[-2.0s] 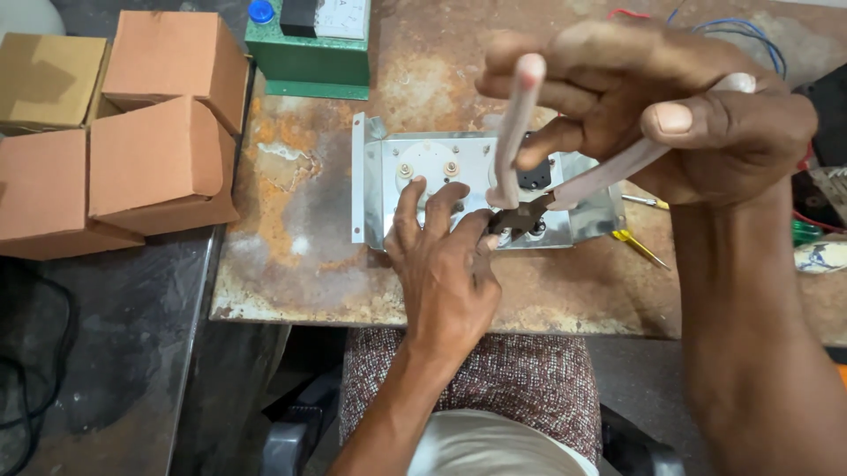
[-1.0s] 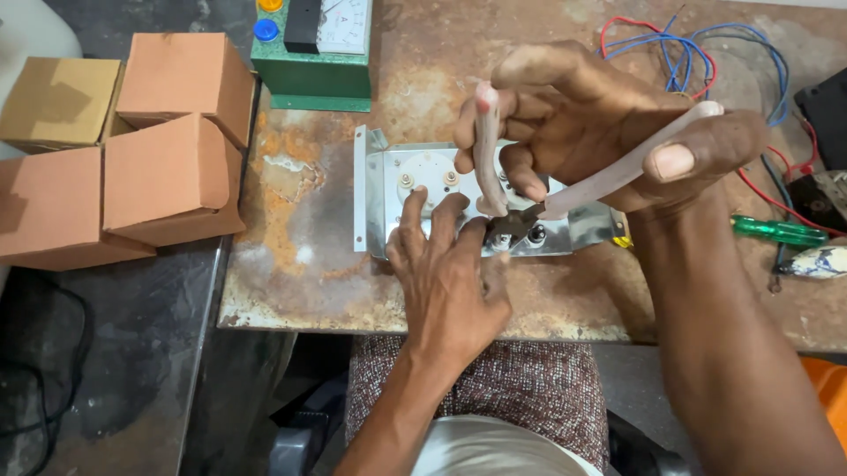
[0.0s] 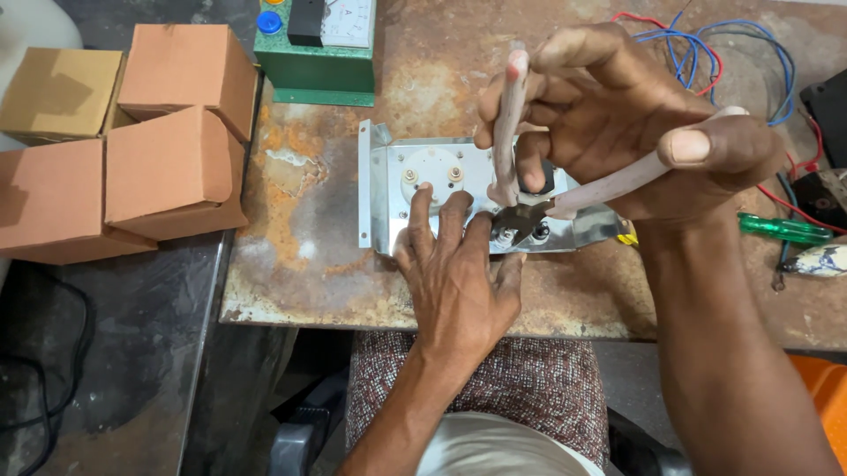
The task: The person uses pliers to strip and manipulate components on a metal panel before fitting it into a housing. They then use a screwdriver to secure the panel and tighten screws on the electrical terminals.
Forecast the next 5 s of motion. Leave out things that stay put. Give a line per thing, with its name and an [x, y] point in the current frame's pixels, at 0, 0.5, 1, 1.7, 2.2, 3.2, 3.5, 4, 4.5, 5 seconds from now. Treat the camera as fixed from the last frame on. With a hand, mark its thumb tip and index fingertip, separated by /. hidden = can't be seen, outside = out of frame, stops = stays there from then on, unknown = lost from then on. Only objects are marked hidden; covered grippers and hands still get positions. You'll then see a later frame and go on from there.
pliers with pale pink handles: [548, 188] [580, 160] [514, 178] [487, 189] [491, 191] [495, 189] [496, 190] [457, 185] [435, 196] [427, 192]
metal panel with meters and terminals: [487, 193] [487, 189] [489, 196] [480, 195] [478, 196] [478, 197] [481, 198] [475, 204] stops
left hand: [516, 265]/[487, 221] [493, 265]/[470, 202] [457, 274]/[436, 238] [470, 257]/[446, 238] [467, 249]/[442, 226] [460, 252]/[448, 234] [456, 260]/[436, 210] [418, 273]/[392, 218] [423, 270]/[393, 220] [423, 268]/[400, 235]
right hand: [689, 158]/[544, 67] [825, 113]/outside [670, 141]/[543, 40] [619, 168]/[498, 85] [614, 158]/[497, 101] [609, 150]/[538, 90] [613, 167]/[544, 82] [601, 156]/[495, 35] [548, 169]/[434, 89] [531, 152]/[427, 77]

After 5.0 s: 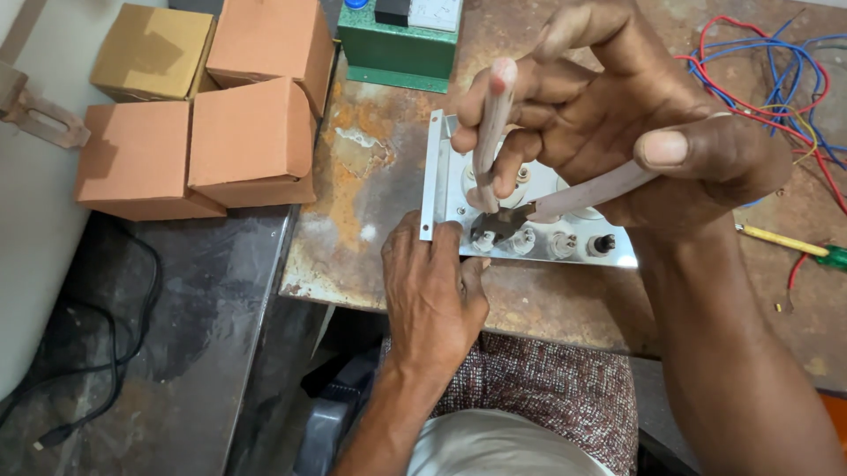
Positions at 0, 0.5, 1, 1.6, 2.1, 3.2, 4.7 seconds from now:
pliers with pale pink handles: [527, 192] [526, 189] outside outside outside stops
metal panel with meters and terminals: [536, 202] [538, 202] [558, 193] [584, 195] [566, 198] [614, 195] [635, 192]
thin copper wire: hidden hidden hidden hidden hidden [746, 139] [683, 215]
left hand: [477, 263]/[460, 227] [478, 263]/[459, 231] [486, 268]/[448, 209] [620, 278]/[632, 229] [628, 270]/[601, 224] [651, 249]/[674, 192] [610, 236]/[634, 228]
right hand: [663, 160]/[549, 66] [662, 158]/[564, 62] outside [742, 190]/[754, 187] [693, 220]/[712, 193] [775, 138]/[762, 136] [705, 235]/[731, 207]

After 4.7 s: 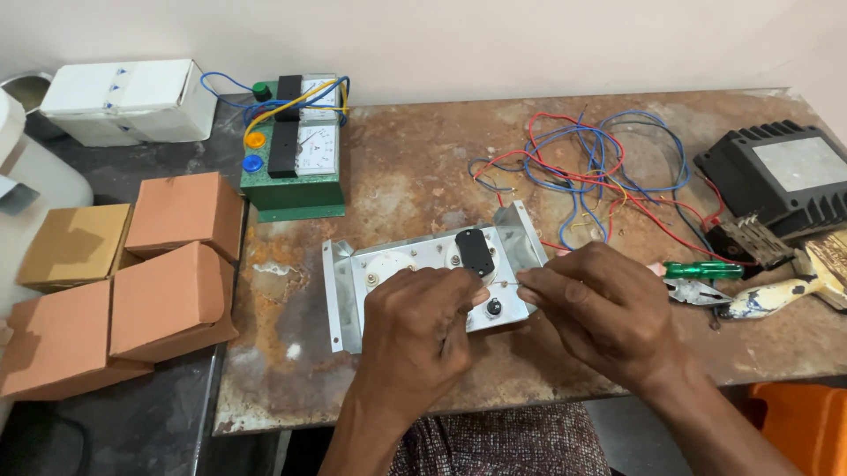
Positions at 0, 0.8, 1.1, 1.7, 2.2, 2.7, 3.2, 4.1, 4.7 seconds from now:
thin copper wire: [503, 283] [490, 278] [500, 293] [512, 301] [504, 292] [502, 301] [501, 305] [511, 301] [492, 300]
left hand: [459, 312]/[471, 302] [443, 294]/[465, 285] [465, 305]/[474, 300] [457, 316]/[476, 307] [450, 313]/[465, 306] [454, 319]/[467, 308] [461, 326]/[480, 313] [454, 320]/[467, 309] [435, 318]/[450, 305]
right hand: [528, 292]/[528, 271] [525, 299]/[547, 245] [515, 293]/[523, 288] [519, 322]/[530, 271] [536, 280]/[531, 328] [515, 309]/[519, 304] [524, 320]/[530, 281] [536, 300]/[540, 304] [515, 308]/[534, 299]

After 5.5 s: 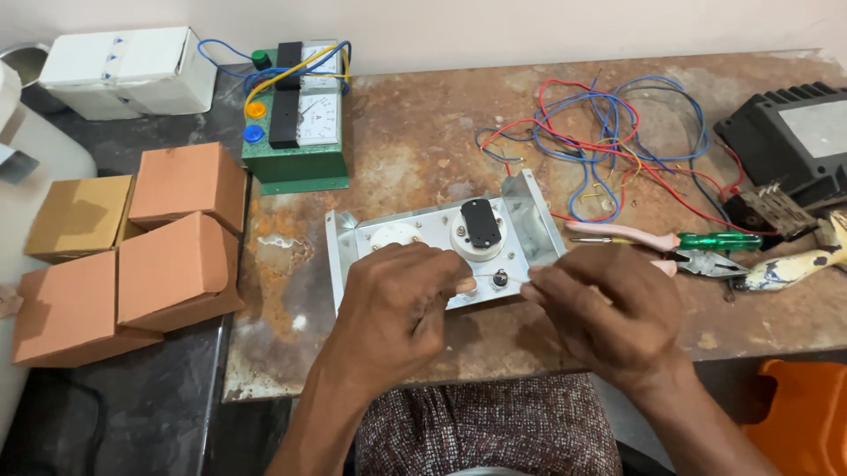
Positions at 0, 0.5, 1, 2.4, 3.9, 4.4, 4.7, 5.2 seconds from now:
thin copper wire: [498, 276] [500, 282] [510, 297] [519, 248] [531, 292] stops
left hand: [439, 291]/[461, 280] [438, 300]/[455, 289] [464, 313]/[477, 304] [494, 272]/[499, 263] [477, 319]/[502, 299] [497, 314]/[506, 309] [490, 327]/[511, 301] [504, 309]/[504, 303]
right hand: [528, 282]/[541, 273] [579, 270]/[564, 293] [528, 295]/[527, 317] [583, 262]/[602, 229] [612, 292]/[577, 306] [542, 310]/[529, 315] [547, 315]/[572, 273] [543, 305]/[527, 318]

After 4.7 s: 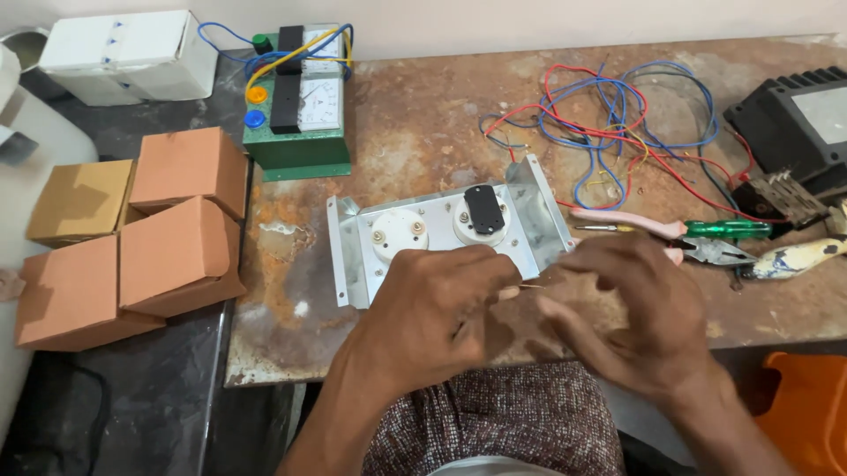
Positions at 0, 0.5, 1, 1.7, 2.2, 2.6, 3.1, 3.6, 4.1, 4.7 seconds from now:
thin copper wire: [528, 287] [534, 285] [537, 296] [528, 286] [524, 276] [528, 277] [525, 262] [527, 278] [551, 263] [531, 276]
left hand: [491, 315]/[512, 288] [505, 297]/[506, 290] [497, 311]/[515, 301] [499, 305]/[510, 292] [480, 299]/[489, 281] [497, 311]/[507, 282] [469, 282]/[481, 272] [507, 294]/[501, 285] [418, 233]/[442, 228] [507, 308]/[491, 303]
right hand: [549, 302]/[574, 260] [545, 293]/[528, 306] [542, 291]/[544, 275] [540, 287]/[547, 281] [637, 254]/[600, 281] [554, 282]/[557, 268] [594, 271]/[590, 271] [543, 275]/[530, 297] [598, 263]/[578, 295] [547, 271]/[547, 304]

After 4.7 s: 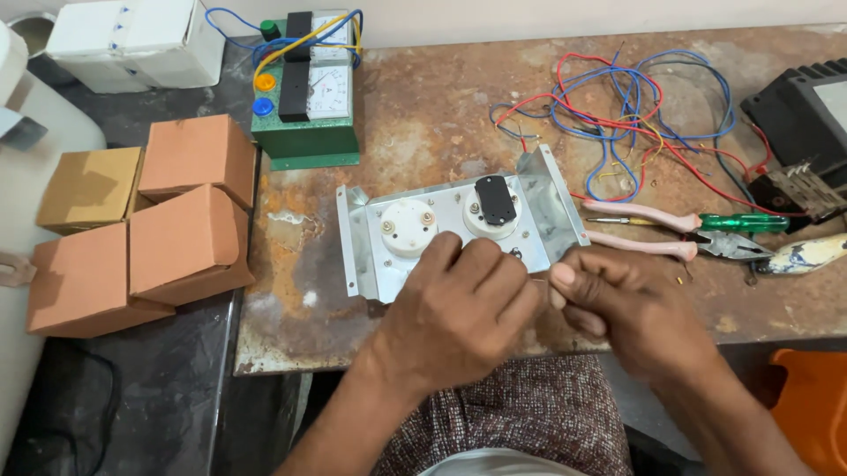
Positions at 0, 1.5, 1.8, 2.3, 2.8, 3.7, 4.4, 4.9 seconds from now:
thin copper wire: [543, 274] [519, 262] [517, 266] [510, 261] [538, 270] [525, 275] [498, 279] [480, 281]
small yellow screwdriver: [591, 252] [591, 252] [591, 252] [591, 252] [591, 252] [591, 252] [588, 251] [634, 203]
left hand: [519, 305]/[502, 300] [434, 280]/[457, 267] [450, 282]/[466, 268] [434, 279]/[452, 260] [481, 299]/[479, 283] [483, 280]/[471, 265] [435, 275]/[449, 263] [447, 287]/[453, 275]
right hand: [559, 269]/[558, 301] [617, 277]/[604, 244] [564, 272]/[569, 259] [634, 264]/[609, 254] [604, 257]/[592, 305] [579, 265]/[578, 310] [584, 268]/[591, 248] [643, 225]/[644, 198]

